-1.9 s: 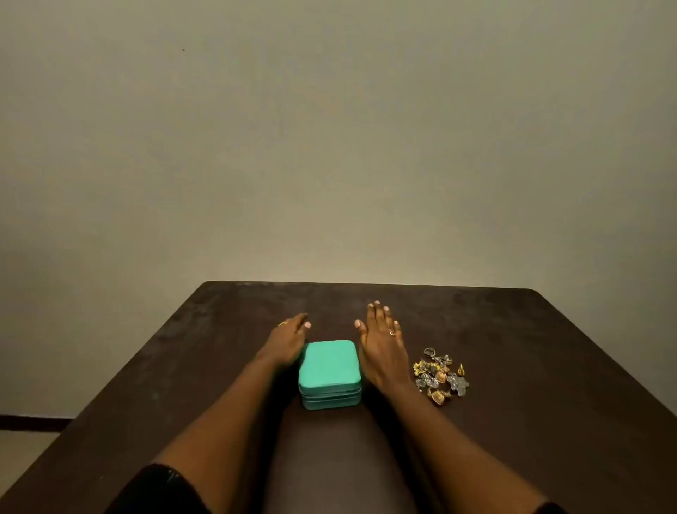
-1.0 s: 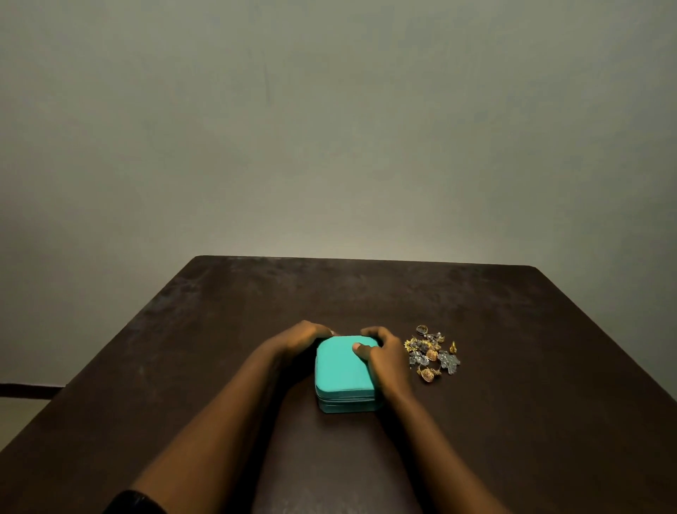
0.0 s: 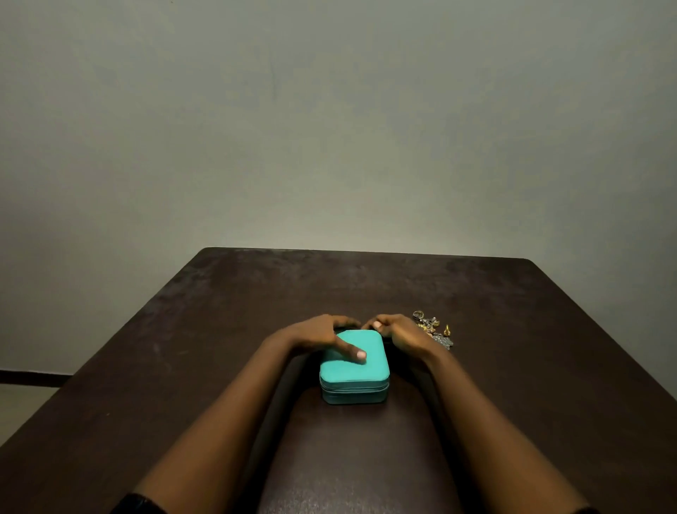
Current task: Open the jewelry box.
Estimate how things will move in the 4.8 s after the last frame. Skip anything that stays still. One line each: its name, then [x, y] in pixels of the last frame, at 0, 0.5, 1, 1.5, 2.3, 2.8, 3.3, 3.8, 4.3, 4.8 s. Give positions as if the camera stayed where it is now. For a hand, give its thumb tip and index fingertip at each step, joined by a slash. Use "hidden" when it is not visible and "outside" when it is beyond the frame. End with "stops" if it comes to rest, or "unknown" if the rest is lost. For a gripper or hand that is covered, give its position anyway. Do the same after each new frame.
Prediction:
left hand: [365, 355]/[363, 330] [362, 362]/[359, 335] [361, 358]/[368, 328] [360, 351]/[364, 335] [360, 347]/[364, 334] [328, 370]/[318, 358] [360, 395]/[335, 387] [326, 391]/[325, 392] [302, 372]/[299, 371] [315, 340]/[308, 336]
right hand: [376, 327]/[361, 336] [373, 336]/[364, 339] [392, 340]/[384, 335] [400, 364]/[391, 358] [355, 400]/[353, 396] [360, 395]/[357, 342] [367, 394]/[356, 350] [371, 394]/[358, 350] [374, 399]/[358, 356] [373, 399]/[357, 357]

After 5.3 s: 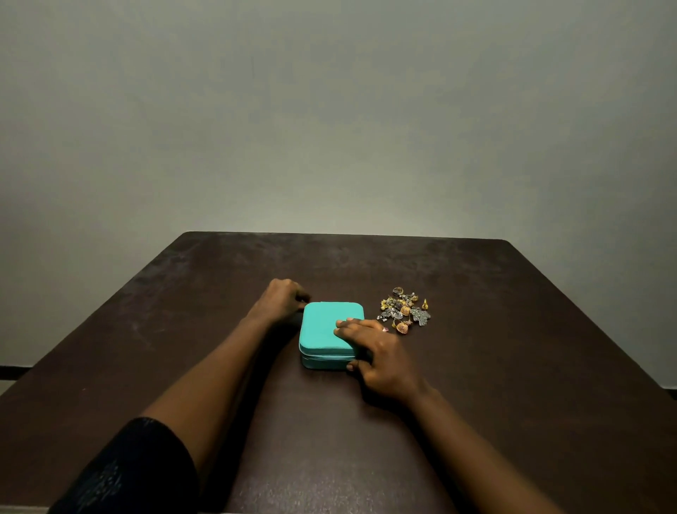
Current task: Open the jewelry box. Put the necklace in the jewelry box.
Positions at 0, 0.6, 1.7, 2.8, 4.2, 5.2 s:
teal jewelry box: [331, 335] [319, 332] [306, 318] stops
left hand: [307, 303]/[308, 298] [284, 347]/[315, 300] [274, 274]/[289, 308] [277, 287]/[279, 291] [279, 288]/[281, 288] [276, 290]/[267, 276]
right hand: [353, 366]/[336, 327] [341, 359]/[325, 319] [329, 370]/[330, 330] [328, 284]/[333, 281] [321, 263]/[325, 265] [329, 267]/[324, 270]

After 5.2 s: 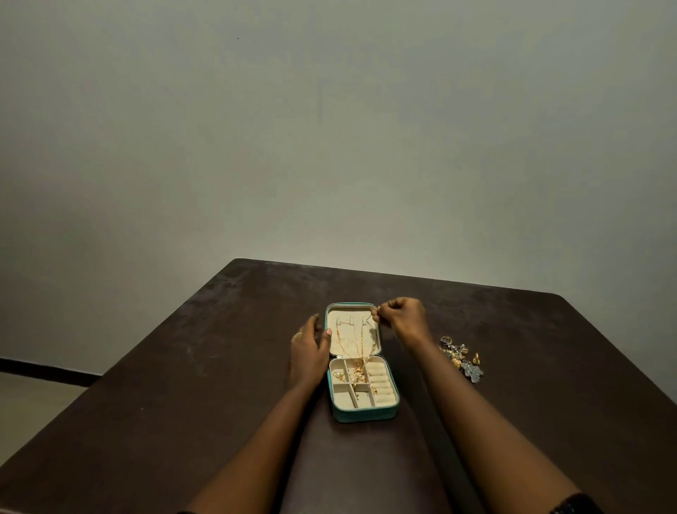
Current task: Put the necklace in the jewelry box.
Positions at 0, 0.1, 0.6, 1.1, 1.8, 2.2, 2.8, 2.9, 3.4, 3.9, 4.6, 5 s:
gold chain necklace: [369, 335] [371, 336] [370, 333] [367, 334] [360, 331] [364, 331] [369, 301] [373, 298] [405, 286] [456, 286] [447, 323] [432, 337]
left hand: [325, 328]/[316, 312] [322, 324]/[313, 306] [363, 316]/[358, 304] [375, 329]/[360, 306] [361, 315]/[356, 298] [356, 314]/[356, 300] [354, 281]/[366, 282] [354, 276]/[366, 280] [363, 288]/[378, 287] [404, 337]/[416, 327] [433, 374]/[405, 366] [413, 368]/[405, 359]
right hand: [380, 310]/[376, 313] [381, 315]/[379, 316] [385, 319]/[381, 320] [378, 318]/[378, 324] [369, 304]/[363, 308] [371, 298]/[362, 300] [387, 259]/[377, 264] [391, 254]/[383, 258] [438, 228]/[436, 223] [491, 238]/[496, 225] [476, 280]/[468, 276] [445, 291]/[436, 288]

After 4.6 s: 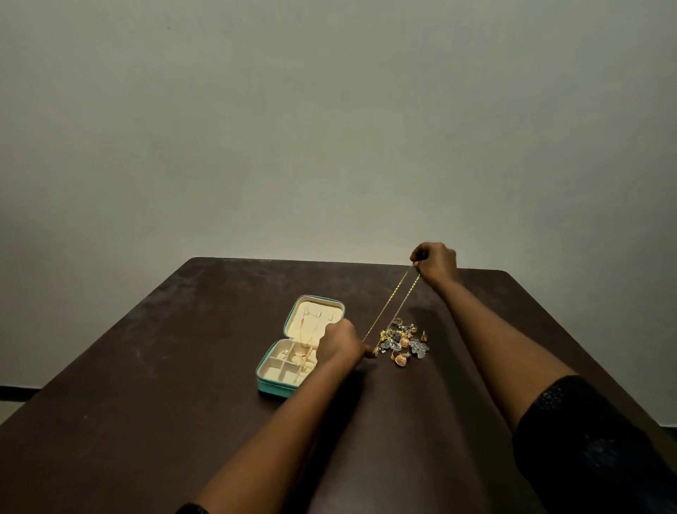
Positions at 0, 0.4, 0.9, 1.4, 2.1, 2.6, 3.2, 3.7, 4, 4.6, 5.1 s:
gold chain necklace: [392, 305] [380, 318] [376, 324] [369, 326] [363, 343] stops
thin necklace with ring pendant: hidden hidden hidden hidden hidden hidden [296, 326] [294, 322] [294, 322] [294, 320] [288, 305]
left hand: [380, 354]/[355, 349] [361, 351]/[355, 343] [367, 349]/[366, 348] [366, 354]/[365, 347] [325, 319]/[323, 311] [296, 334]/[279, 335] [286, 330]/[289, 347] [275, 331]/[274, 335] stops
right hand: [419, 263]/[412, 259] [394, 275]/[387, 273] [376, 297]/[374, 292] [370, 299]/[367, 295] [387, 310]/[388, 320] [392, 336]/[392, 322] [322, 318]/[320, 316] [307, 308]/[307, 313] [307, 309]/[307, 315] [295, 288]/[299, 293] [271, 266]/[269, 272]

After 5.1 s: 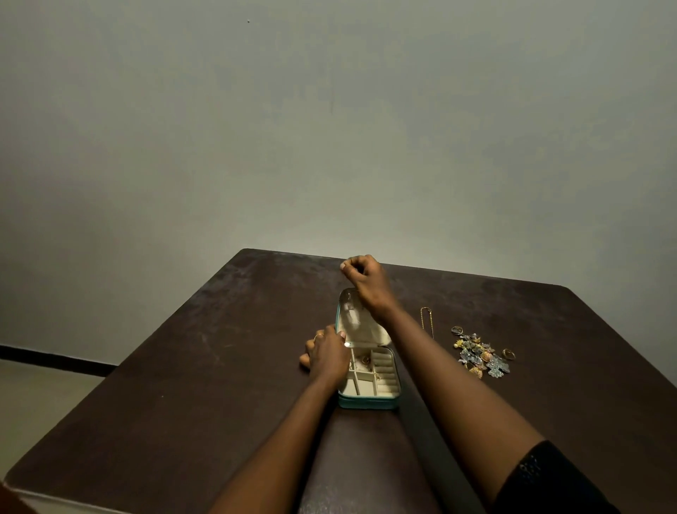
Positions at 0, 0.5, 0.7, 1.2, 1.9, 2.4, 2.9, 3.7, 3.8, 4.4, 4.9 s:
teal jewelry box: [367, 351] [363, 350] [358, 350] [348, 353] stops
thin necklace with ring pendant: [350, 304] [369, 304] [365, 305] [355, 292] [363, 295] [384, 286] [372, 302] [393, 284] [396, 284] [422, 293] [428, 306]
left hand: [340, 331]/[335, 330] [335, 330]/[334, 331] [330, 330]/[329, 332] [326, 335]/[322, 337] [368, 268]/[371, 265] [359, 234]/[367, 243] [387, 247]/[396, 231] [358, 294]/[379, 297] [364, 302]/[377, 299] [401, 335]/[396, 332] [407, 352]/[403, 346]
right hand: [342, 264]/[339, 270] [364, 254]/[361, 258] [370, 247]/[366, 251] [366, 225]/[366, 230] [386, 228]/[382, 227] [388, 241]/[383, 244] [380, 274]/[376, 265] [422, 232]/[425, 245] [428, 226]/[424, 236] [451, 237]/[452, 236] [453, 258]/[441, 257]

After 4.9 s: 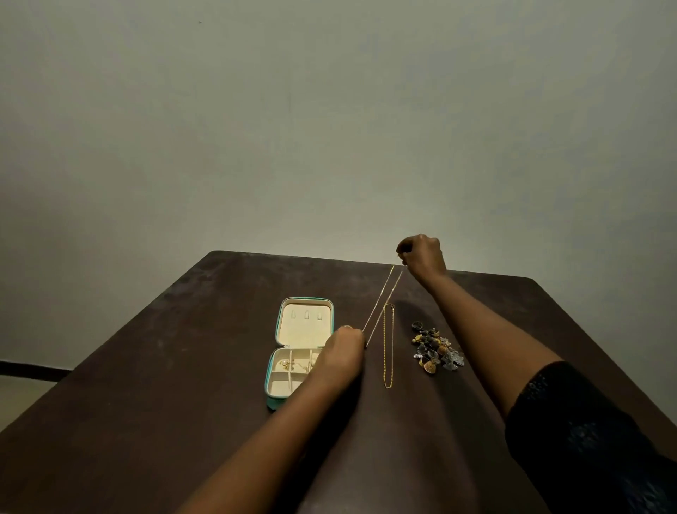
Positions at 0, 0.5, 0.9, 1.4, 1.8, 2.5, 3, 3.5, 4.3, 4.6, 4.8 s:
thin necklace with ring pendant: [383, 303] [370, 315] [368, 329] [372, 332] [372, 335] stops
gold beaded necklace: [296, 366] [296, 366] [296, 366] [296, 366] [296, 366] [296, 366] [296, 366] [296, 366] [298, 367] [297, 367] [295, 351]
left hand: [360, 349]/[359, 344] [365, 345]/[363, 339] [366, 351]/[361, 351] [366, 351]/[367, 354] [367, 357]/[368, 360] [370, 364]/[371, 365] [355, 356]/[359, 349] [285, 351]/[293, 351] [280, 354]/[275, 347] [284, 345]/[290, 350] [286, 322]/[291, 325]
right hand: [410, 255]/[399, 254] [377, 283]/[375, 279] [378, 293]/[376, 289] [377, 295]/[376, 291] [379, 295]/[376, 292] [375, 298]/[375, 296] [378, 289]/[370, 283] [321, 329]/[319, 316] [305, 365]/[315, 350] [306, 360]/[316, 354] [305, 352]/[314, 358]

